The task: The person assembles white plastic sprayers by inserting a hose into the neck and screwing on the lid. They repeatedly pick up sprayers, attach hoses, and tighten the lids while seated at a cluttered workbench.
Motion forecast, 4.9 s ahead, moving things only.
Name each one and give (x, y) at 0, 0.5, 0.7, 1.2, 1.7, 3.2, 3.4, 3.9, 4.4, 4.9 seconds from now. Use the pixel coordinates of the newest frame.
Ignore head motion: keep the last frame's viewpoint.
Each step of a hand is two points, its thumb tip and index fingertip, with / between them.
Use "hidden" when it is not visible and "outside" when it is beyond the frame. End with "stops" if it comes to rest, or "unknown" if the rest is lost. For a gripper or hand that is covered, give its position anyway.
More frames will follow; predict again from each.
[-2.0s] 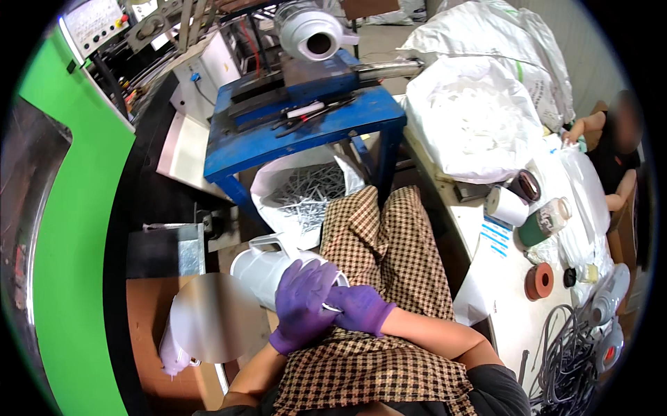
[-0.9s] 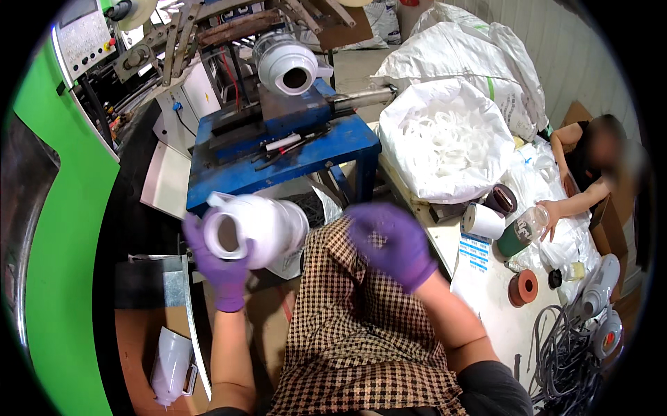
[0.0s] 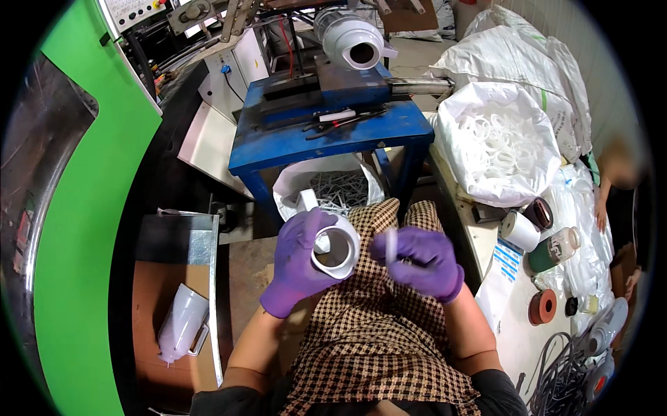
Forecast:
white plastic jug with side handle: (325, 241) (319, 238) (326, 236) (370, 223) (392, 235) (301, 199) (264, 176) (374, 54) (384, 37) (288, 45)
white plastic jug with logo: (350, 40) (350, 40) (350, 40) (350, 40) (350, 40) (350, 40) (357, 44) (471, 284) (473, 275) (478, 268)
white plastic ring: (391, 248) (353, 271) (356, 275) hidden hidden hidden hidden hidden hidden hidden
left hand: (352, 261)/(328, 211) (363, 270)/(374, 227) (368, 270)/(377, 232) (377, 287)/(384, 265) (357, 307)/(383, 309) (276, 285)/(249, 259) (253, 267)/(223, 255) (341, 120)/(355, 91) (370, 87)/(384, 66) (495, 232)/(496, 205)
right hand: (388, 269)/(382, 248) (359, 265)/(356, 260) (361, 271)/(355, 265) (459, 284)/(463, 269) (502, 275)/(507, 271) (350, 99)/(362, 74) (356, 95)/(367, 77) (519, 281)/(524, 273) (488, 268)/(498, 259) (524, 300)/(541, 284)

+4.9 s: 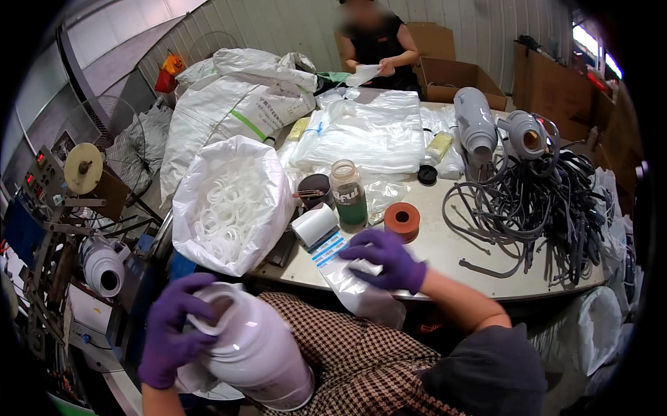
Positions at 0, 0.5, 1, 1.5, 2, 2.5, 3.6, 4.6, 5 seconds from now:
white plastic jug with logo: (253, 348) (263, 362) (253, 366) (247, 373) (243, 389) (240, 385) (257, 370) (487, 104) hidden
gray curved plastic carry handle: hidden (456, 216) (158, 240) (136, 287) (134, 294) (131, 301) (145, 270) hidden hidden
left hand: (220, 331)/(209, 311) (185, 311)/(194, 309) (152, 326)/(182, 302) (150, 341)/(165, 342) (200, 374)/(199, 379) (135, 348)/(177, 325) (159, 321)/(181, 294) (229, 368)/(226, 359) outside
right hand: (355, 274)/(346, 251) (469, 213)/(467, 210) (225, 243)/(215, 249) (195, 270)/(185, 281) (201, 262)/(171, 299) (182, 317)/(186, 329) (194, 263)/(174, 284) (483, 107)/(471, 106) unknown

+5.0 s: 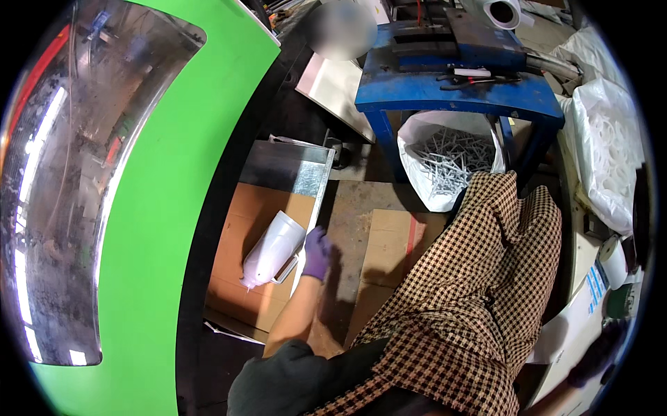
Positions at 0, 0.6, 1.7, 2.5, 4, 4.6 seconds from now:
white plastic jug with side handle: (273, 250) (279, 249) (485, 217) (485, 219) (550, 223) (548, 198)
white plastic ring: hidden hidden (457, 262) (469, 285) hidden hidden
left hand: (321, 234)/(324, 232) (241, 280)/(257, 278) (469, 280)/(475, 232) (476, 273)/(513, 254) (480, 323)/(495, 345) (466, 293)/(480, 287)

